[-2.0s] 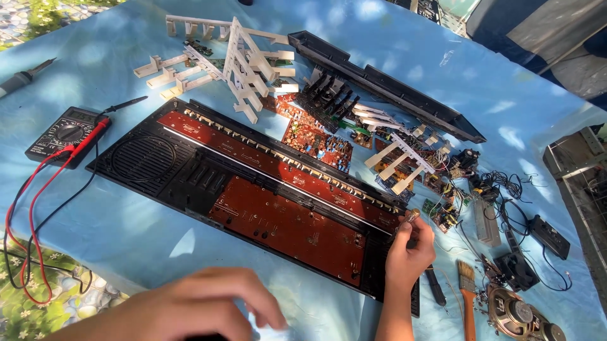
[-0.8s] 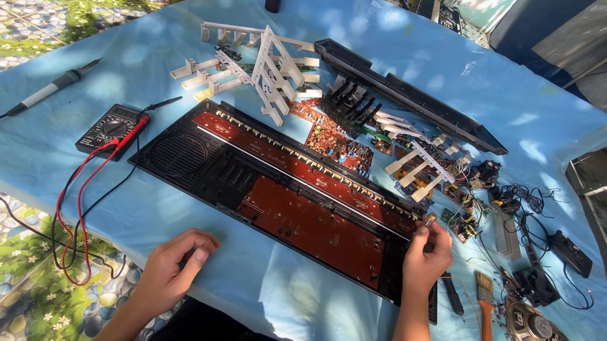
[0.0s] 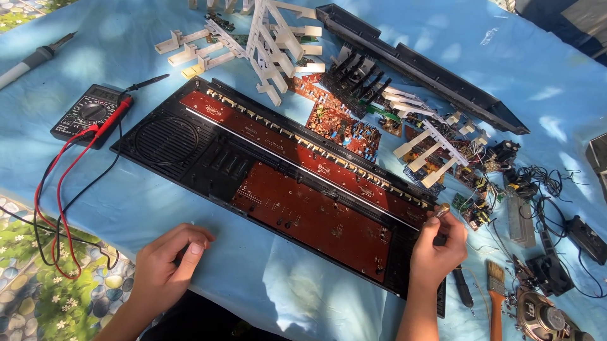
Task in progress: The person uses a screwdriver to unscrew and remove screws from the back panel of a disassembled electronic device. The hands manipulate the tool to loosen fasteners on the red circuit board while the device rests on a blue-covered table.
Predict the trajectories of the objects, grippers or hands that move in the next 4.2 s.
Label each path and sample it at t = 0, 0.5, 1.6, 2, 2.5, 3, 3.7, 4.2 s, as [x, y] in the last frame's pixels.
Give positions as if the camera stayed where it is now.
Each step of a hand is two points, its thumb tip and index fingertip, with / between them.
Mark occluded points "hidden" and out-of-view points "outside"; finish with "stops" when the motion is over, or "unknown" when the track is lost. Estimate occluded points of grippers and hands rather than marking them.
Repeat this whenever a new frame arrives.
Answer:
left hand: [199, 240]/[203, 255] [200, 240]/[204, 255] [196, 242]/[205, 255] [198, 243]/[207, 258] [274, 327]/[293, 298] [338, 247]/[319, 232] [327, 266]/[311, 252] [329, 272]/[312, 258]

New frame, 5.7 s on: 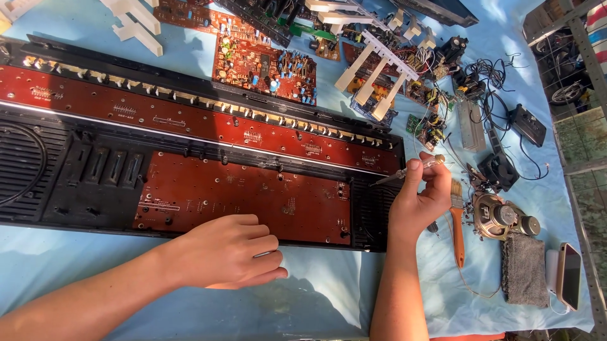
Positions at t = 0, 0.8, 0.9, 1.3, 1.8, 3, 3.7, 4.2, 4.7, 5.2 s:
clear-handled tester screwdriver: [407, 171] [405, 174] [402, 170] [379, 174] [376, 173] [366, 178] stops
right hand: [419, 162]/[418, 171] [401, 161]/[416, 179] [409, 163]/[408, 169] [386, 167]/[414, 155] [380, 168]/[407, 158] [376, 177]/[389, 167] [382, 175]/[397, 164] [382, 171]/[396, 161] stops

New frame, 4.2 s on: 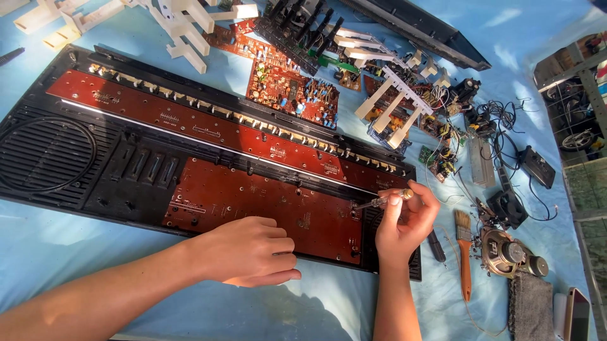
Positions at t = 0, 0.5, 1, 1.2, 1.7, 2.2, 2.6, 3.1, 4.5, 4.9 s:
right hand: [398, 195]/[411, 187] [396, 196]/[408, 186] [401, 196]/[408, 186] [403, 197]/[409, 188] [402, 196]/[403, 190] [401, 197]/[402, 194] [402, 198]/[402, 196] [402, 197]/[401, 193] stops

